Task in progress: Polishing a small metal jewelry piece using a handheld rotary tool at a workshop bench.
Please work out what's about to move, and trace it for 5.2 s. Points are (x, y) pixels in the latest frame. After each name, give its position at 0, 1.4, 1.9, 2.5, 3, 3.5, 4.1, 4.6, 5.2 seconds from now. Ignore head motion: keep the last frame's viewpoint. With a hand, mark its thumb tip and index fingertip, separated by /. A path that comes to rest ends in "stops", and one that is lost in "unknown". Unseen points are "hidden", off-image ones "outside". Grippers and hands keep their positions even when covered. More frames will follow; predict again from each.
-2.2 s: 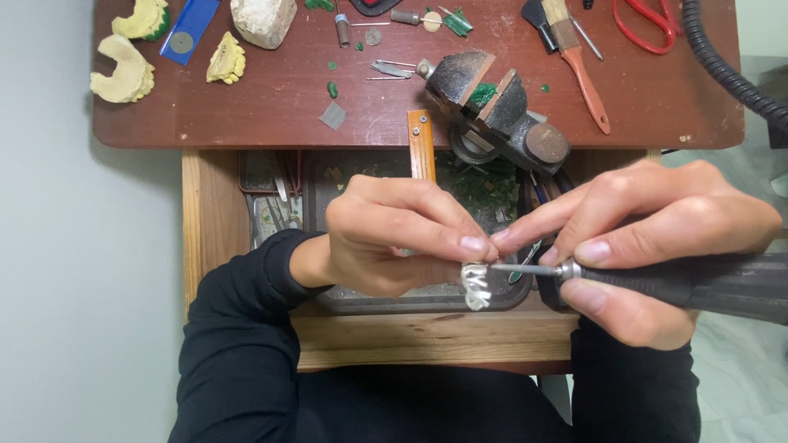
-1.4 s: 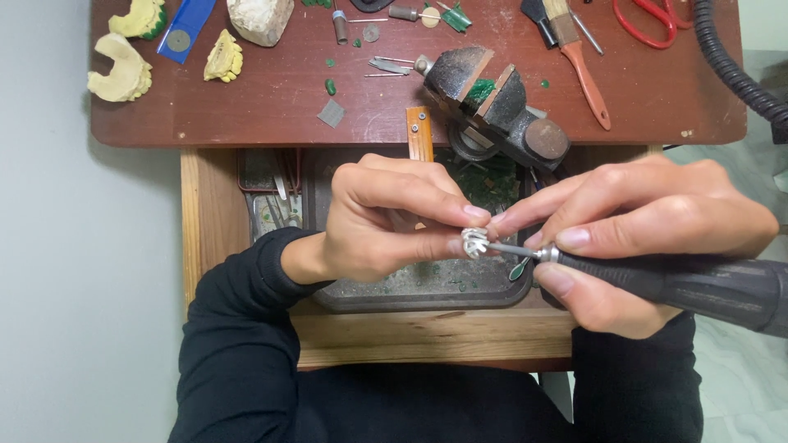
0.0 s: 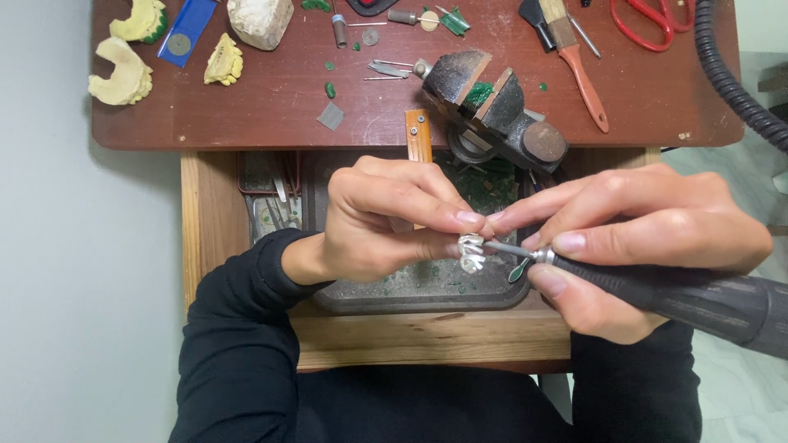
silver teeth-shaped jewelry piece: (470, 252) (458, 291) (466, 286) (465, 282) (463, 277) (457, 278) (456, 278) (457, 277) (457, 233)
dark gray handheld rotary tool: (677, 294) (683, 292) (680, 293) (674, 326) (676, 321) (678, 307) (682, 291) (682, 291) (690, 295)
left hand: (467, 258)/(468, 223) (473, 277)/(467, 261) (473, 270)/(474, 264) (472, 256)/(475, 260) (476, 249)/(476, 253) (477, 264)/(473, 251) (474, 263)/(469, 249) (474, 261)/(469, 247) (469, 250)/(472, 213)
right hand: (532, 270)/(569, 248) (553, 266)/(581, 255) (547, 267)/(575, 252) (531, 268)/(560, 266) (535, 269)/(568, 259) (542, 279)/(572, 257) (547, 266)/(576, 250) (549, 270)/(582, 251) (578, 271)/(600, 255)

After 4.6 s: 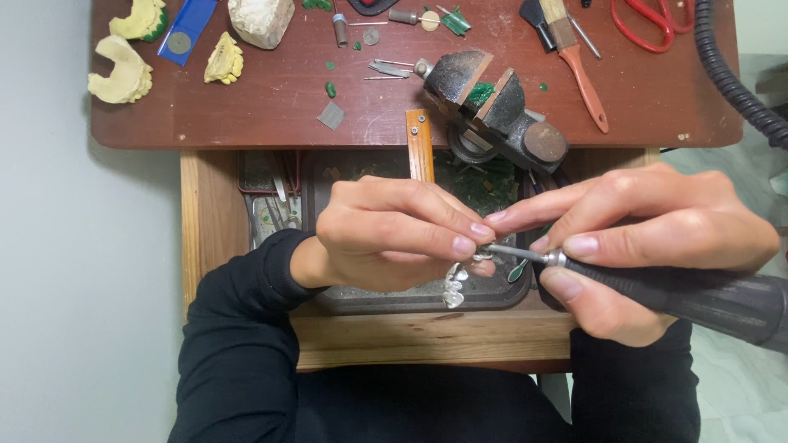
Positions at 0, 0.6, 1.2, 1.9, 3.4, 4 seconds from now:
silver teeth-shaped jewelry piece: (458, 277) (458, 233) (487, 224) (493, 226) (478, 173) (477, 173)
dark gray handheld rotary tool: (683, 292) (691, 296) (680, 263) (659, 238) (627, 145) (619, 141)
left hand: (476, 261)/(471, 247) (470, 250)/(474, 213) (472, 241)/(489, 218) (479, 243)/(500, 225) (463, 184)/(479, 173) (464, 184)/(480, 173)
right hand: (551, 270)/(583, 251) (579, 271)/(602, 255) (553, 259)/(569, 242) (524, 251)/(546, 225) (499, 175)/(518, 158) (492, 178)/(512, 161)

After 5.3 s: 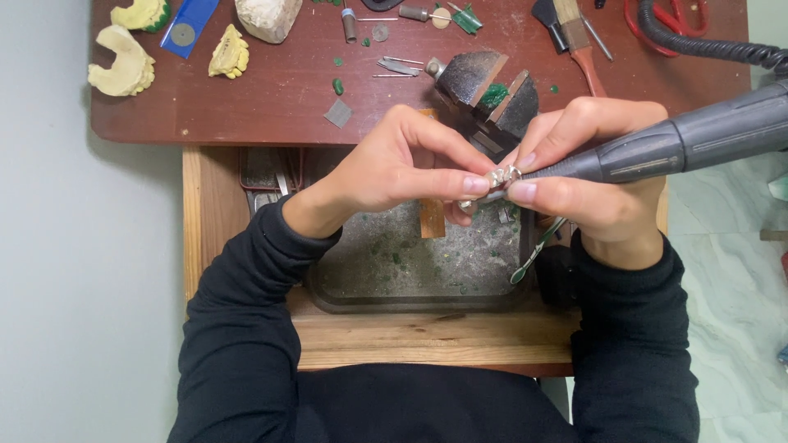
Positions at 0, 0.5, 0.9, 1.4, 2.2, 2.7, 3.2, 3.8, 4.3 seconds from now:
silver teeth-shaped jewelry piece: (495, 180) (493, 178) (493, 178) (494, 179) (455, 173) (458, 204) (462, 214) (468, 232) (471, 239)
dark gray handheld rotary tool: (646, 151) (647, 158) (645, 156) (647, 156) (694, 224) (685, 241) (681, 245) (676, 271) (672, 296)
left hand: (482, 191)/(498, 179) (479, 188)/(497, 177) (480, 187)/(495, 176) (480, 189)/(496, 180) (472, 202)/(471, 163) (485, 213)/(472, 179) (475, 195)/(469, 190) (478, 210)/(482, 214) (483, 214)/(483, 217)
right hand: (506, 186)/(537, 172) (509, 189)/(534, 172) (506, 188)/(531, 170) (509, 191)/(534, 174) (569, 199)/(609, 183) (546, 206)/(582, 195) (536, 209)/(577, 198) (538, 219)/(568, 212) (533, 227)/(562, 225)

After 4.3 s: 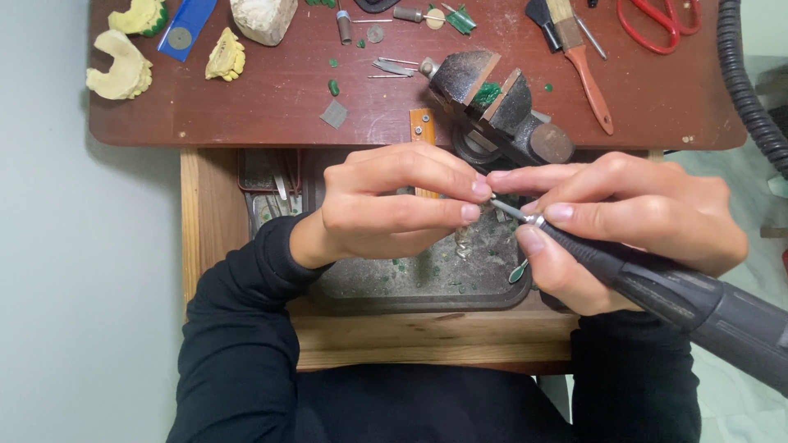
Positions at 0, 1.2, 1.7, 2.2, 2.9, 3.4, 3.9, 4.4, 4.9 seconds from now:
silver teeth-shaped jewelry piece: (464, 236) (470, 226) (472, 228) (474, 240) (476, 203) (486, 192) (485, 210) stops
dark gray handheld rotary tool: (662, 289) (665, 265) (668, 276) (661, 279) (684, 258) (686, 267) (680, 273) (670, 279) (668, 289)
left hand: (476, 211)/(475, 214) (478, 201)/(473, 192) (467, 215)/(463, 208) (464, 225)/(463, 225) (468, 173)/(481, 179) (472, 206)/(475, 154) (473, 234)/(464, 187) (475, 237)/(465, 191) (475, 239)/(465, 193)
right hand: (526, 224)/(554, 221) (528, 218)/(559, 208) (540, 230)/(569, 215) (527, 225)/(558, 219) (555, 210)/(593, 199) (559, 215)/(604, 199) (547, 230)/(583, 212) (528, 234)/(568, 213) (518, 235)/(565, 219)

